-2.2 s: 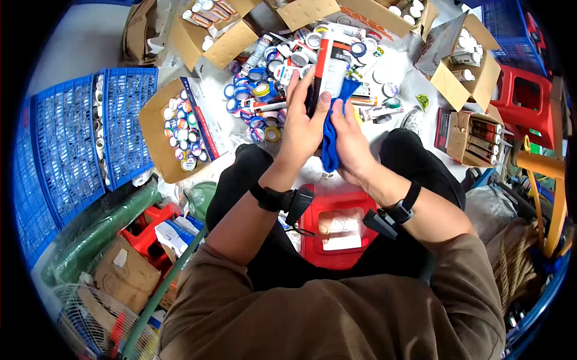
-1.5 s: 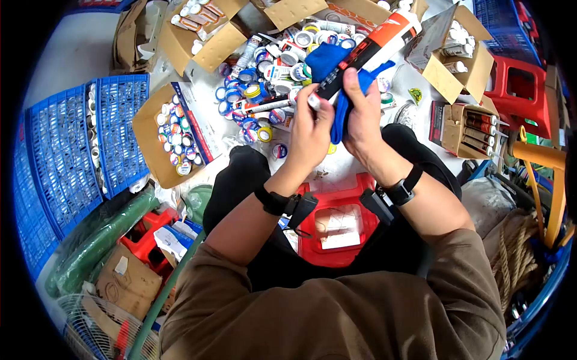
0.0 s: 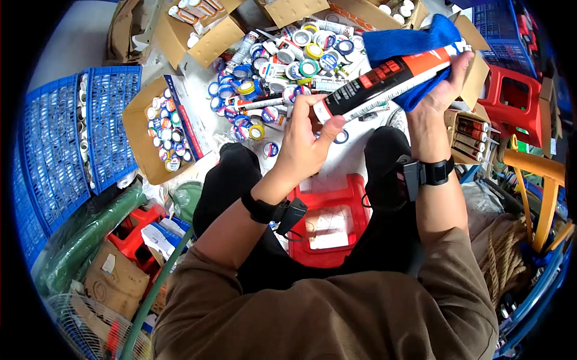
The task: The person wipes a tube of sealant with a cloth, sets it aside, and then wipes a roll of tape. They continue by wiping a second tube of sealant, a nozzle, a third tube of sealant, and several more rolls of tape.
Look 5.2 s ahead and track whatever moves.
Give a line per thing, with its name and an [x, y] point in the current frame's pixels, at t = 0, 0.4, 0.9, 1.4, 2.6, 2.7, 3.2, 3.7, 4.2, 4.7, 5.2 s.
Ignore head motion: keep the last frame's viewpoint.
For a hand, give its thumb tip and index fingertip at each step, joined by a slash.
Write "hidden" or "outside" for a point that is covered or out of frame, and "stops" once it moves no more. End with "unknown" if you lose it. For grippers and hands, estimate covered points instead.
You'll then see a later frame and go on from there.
blue cloth: [410, 49] [326, 69] [417, 49] [309, 97] [312, 111] [315, 103] [310, 116] [296, 61] [354, 95] [354, 106] [369, 123]
red, black and white sealant tube: [388, 81] [364, 63] [392, 90] [347, 76] [293, 107] [300, 106] [284, 96] [267, 86] [478, 90] [473, 153] [466, 151]
left hand: [341, 116]/[325, 99] [341, 121]/[318, 94] [332, 104]/[345, 110] [315, 112]/[324, 133] [288, 91]/[289, 97] [302, 100]/[300, 99] [260, 104]/[300, 88] [283, 75]/[306, 74] [357, 89]/[347, 80] [356, 102]/[342, 86] [374, 122]/[358, 102]
right hand: [472, 56]/[431, 28] [354, 64]/[342, 58] [466, 48]/[438, 30] [318, 127]/[325, 70] [290, 122]/[303, 96] [297, 104]/[301, 94] [291, 113]/[306, 103] [331, 132]/[347, 112] [504, 128]/[515, 111] [484, 159]/[493, 151] [474, 153]/[475, 151]

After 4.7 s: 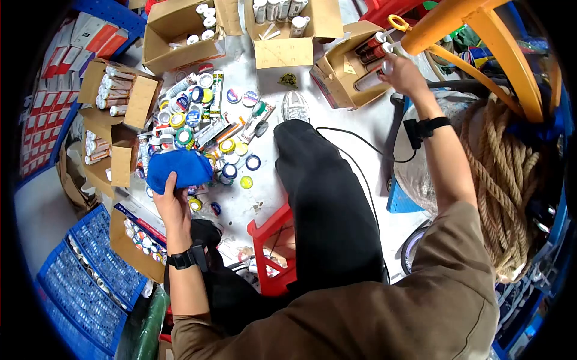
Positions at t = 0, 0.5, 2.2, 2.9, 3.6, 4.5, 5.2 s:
blue cloth: [179, 169] [199, 170] [106, 231] [124, 219] [118, 217] [118, 214] [129, 219]
small white plastic nozzle: hidden hidden hidden hidden hidden [161, 146] [122, 206]
left hand: [171, 170]/[163, 164] [195, 170]/[181, 162] [94, 245]/[94, 225] [112, 230]/[117, 211] [111, 221]/[113, 206] [111, 215]/[109, 202] [107, 213]/[122, 209]
right hand: [382, 74]/[387, 57] [388, 73]/[388, 70] [129, 139]/[131, 128] [237, 167]/[239, 165] [240, 165]/[243, 163] [163, 149]/[164, 141] [134, 219]/[130, 210]

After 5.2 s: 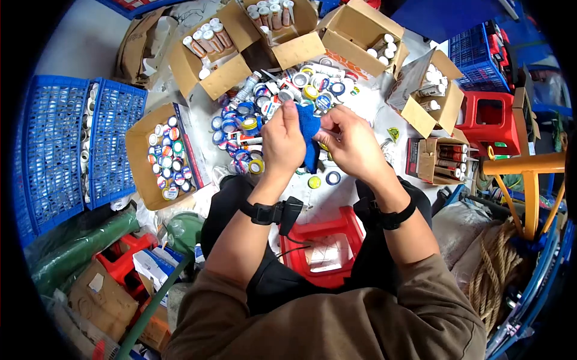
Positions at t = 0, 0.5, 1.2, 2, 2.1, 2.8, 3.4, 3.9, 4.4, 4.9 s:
blue cloth: [307, 130] [328, 92] [335, 107] [339, 118] [337, 113] [310, 103] [306, 106] [300, 108] [325, 107] [317, 111]
small white plastic nozzle: [319, 114] [321, 103] [340, 96] hidden hidden hidden hidden hidden hidden hidden
giraffe-patterned sealant tube: [357, 145] [357, 145] [357, 145] [357, 145] [357, 145] [357, 145] [360, 144] [378, 114] [333, 143] [335, 129]
left hand: [291, 101]/[297, 114] [322, 101]/[313, 86] [337, 107]/[333, 96] [326, 89]/[336, 91] [317, 84]/[338, 85] [283, 86]/[305, 76] [273, 93]/[303, 82] [270, 94]/[294, 81] [314, 111]/[329, 91] [310, 102]/[326, 98]
right hand: [320, 136]/[325, 126] [330, 106]/[329, 99] [347, 99]/[353, 96] [413, 97]/[422, 93] [405, 100]/[412, 96] [353, 156]/[353, 151] [344, 146]/[344, 141] [391, 116]/[393, 102] [348, 150]/[341, 117] [351, 113]/[341, 86]

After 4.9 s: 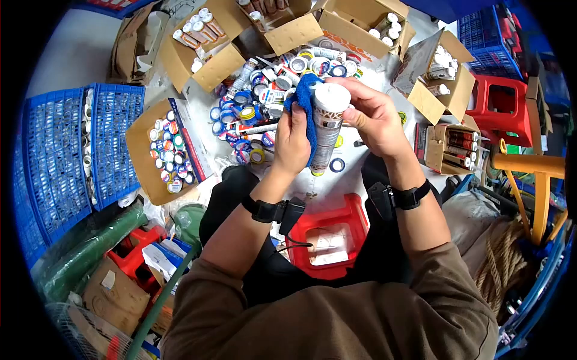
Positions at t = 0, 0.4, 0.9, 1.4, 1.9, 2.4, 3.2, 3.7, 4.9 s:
blue cloth: [304, 108] [319, 106] [288, 94] [307, 76] [280, 79] [262, 78] [249, 90] [269, 88] [257, 90]
giraffe-patterned sealant tube: [326, 126] [347, 115] [346, 102] [324, 81] [284, 108] [294, 94] [288, 102] [276, 105] [266, 94]
left hand: [294, 100]/[315, 91] [306, 103]/[329, 99] [259, 85]/[285, 78] [325, 102]/[299, 62] [234, 84]/[276, 62] [278, 76]/[250, 59] [244, 76]/[243, 69] [233, 71]/[265, 57] [222, 74]/[247, 58]
right hand: [340, 112]/[329, 79] [379, 85]/[351, 60] [378, 72]/[357, 49] [327, 92]/[323, 65] [312, 117]/[311, 133] [306, 136]/[327, 103] [313, 135]/[317, 101] [303, 130]/[287, 139] [305, 121]/[308, 109]

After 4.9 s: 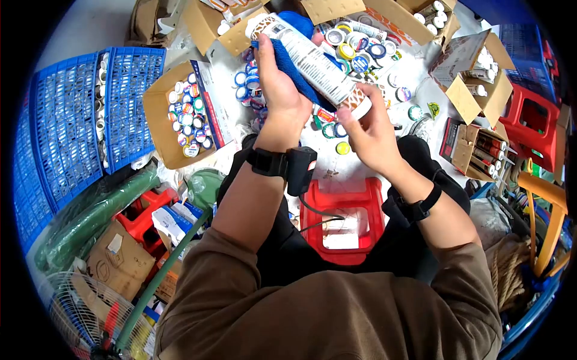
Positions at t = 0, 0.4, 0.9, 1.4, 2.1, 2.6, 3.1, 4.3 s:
blue cloth: [296, 58] [318, 58] [345, 104] [282, 85] [333, 94] [366, 124] [366, 126] [378, 117]
giraffe-patterned sealant tube: [309, 65] [322, 58] [383, 96] [305, 83] [393, 68] [420, 87] [421, 87] [478, 92]
left hand: [256, 36]/[286, 21] [310, 44]/[330, 44] [366, 117]/[363, 90] [236, 64]/[270, 45] [344, 92]/[342, 51] [382, 110]/[381, 95] [382, 107]/[380, 94] [388, 109]/[380, 99]
right hand: [349, 102]/[352, 87] [353, 95]/[341, 118] [412, 59]/[401, 56] [331, 97]/[353, 91] [448, 43]/[423, 61] [456, 54]/[442, 51] [461, 54]/[448, 51] [481, 97]/[484, 96]

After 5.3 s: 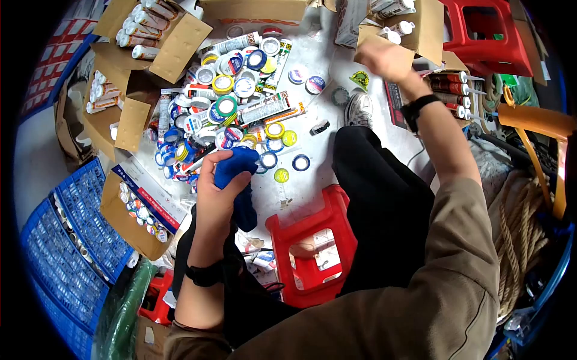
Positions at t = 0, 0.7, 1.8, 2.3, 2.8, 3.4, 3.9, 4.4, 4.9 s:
blue cloth: [238, 183] [226, 175] [170, 226] [154, 197] [158, 188] [158, 199] [170, 173] [162, 192] [201, 97]
green tape roll: [340, 96] hidden [153, 171] [153, 187] [150, 192] [140, 202] [157, 218] [118, 246] hidden
left hand: [247, 173]/[231, 152] [201, 161]/[230, 153] [137, 225]/[137, 189] [139, 196]/[144, 167] [153, 196]/[118, 173] [141, 208]/[153, 178] [133, 209]/[155, 200] [116, 258]/[126, 244] [206, 210]/[206, 196]
right hand: [363, 58]/[362, 49] [331, 99]/[333, 84] [149, 168]/[144, 120] [155, 190]/[165, 175] [166, 176]/[180, 183] [172, 229]/[149, 197] [163, 159]/[153, 144] [159, 179]/[144, 179] [203, 70]/[167, 76]

